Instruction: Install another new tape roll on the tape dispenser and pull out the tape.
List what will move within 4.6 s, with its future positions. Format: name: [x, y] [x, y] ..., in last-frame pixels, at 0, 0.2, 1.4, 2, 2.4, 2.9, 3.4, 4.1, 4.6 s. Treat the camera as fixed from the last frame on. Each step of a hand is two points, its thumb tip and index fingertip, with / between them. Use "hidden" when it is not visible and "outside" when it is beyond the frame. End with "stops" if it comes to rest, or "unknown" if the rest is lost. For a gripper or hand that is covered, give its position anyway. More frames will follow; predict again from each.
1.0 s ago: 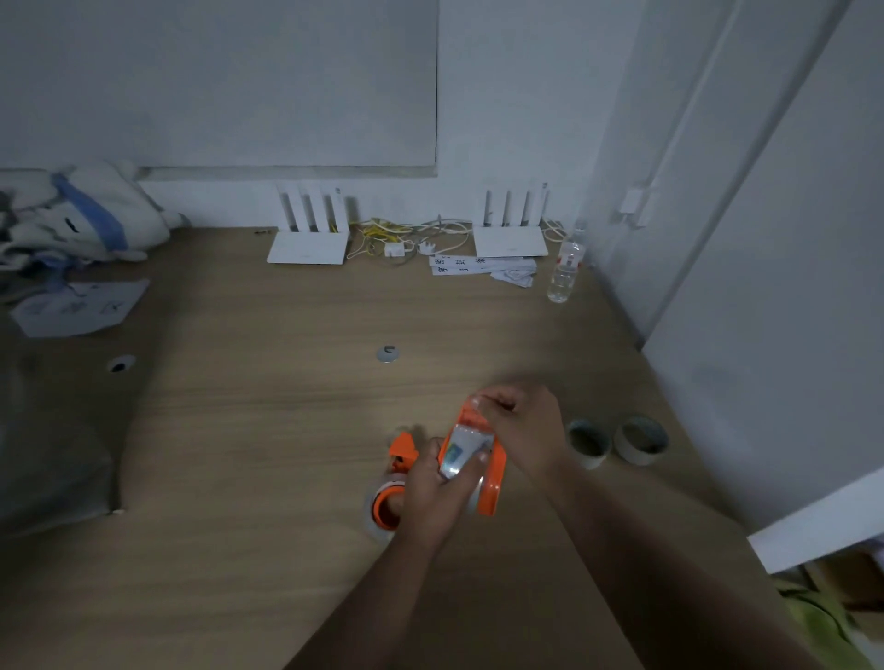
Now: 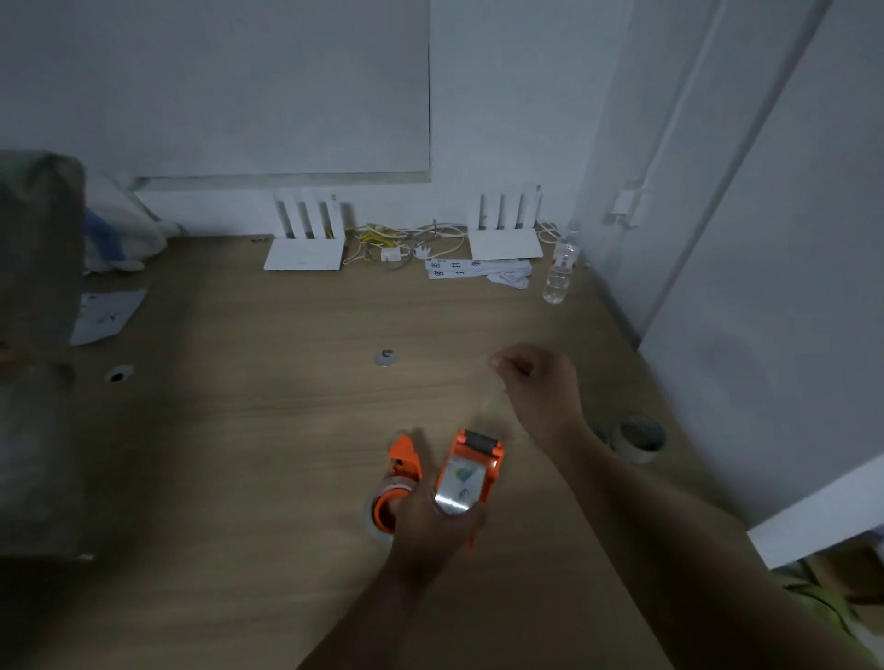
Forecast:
orange tape dispenser with tape roll: [467, 477] [461, 476] [471, 430] [472, 435] [474, 436] [486, 444] [493, 464] [495, 489] [496, 488]
left hand: [485, 508]/[465, 488] [479, 504]/[460, 488] [497, 480]/[479, 464] [493, 480]/[473, 444] [489, 480]/[475, 465] [471, 450]/[462, 456] [482, 496]/[470, 477] [489, 511]/[483, 505] [493, 524]/[481, 498]
right hand: [495, 360]/[491, 369] [491, 355]/[490, 365] [482, 368]/[490, 381] [521, 381]/[483, 419] [511, 428]/[464, 429] [484, 468]/[482, 460] [500, 490]/[505, 466] [505, 510]/[515, 484] [504, 525]/[516, 506]

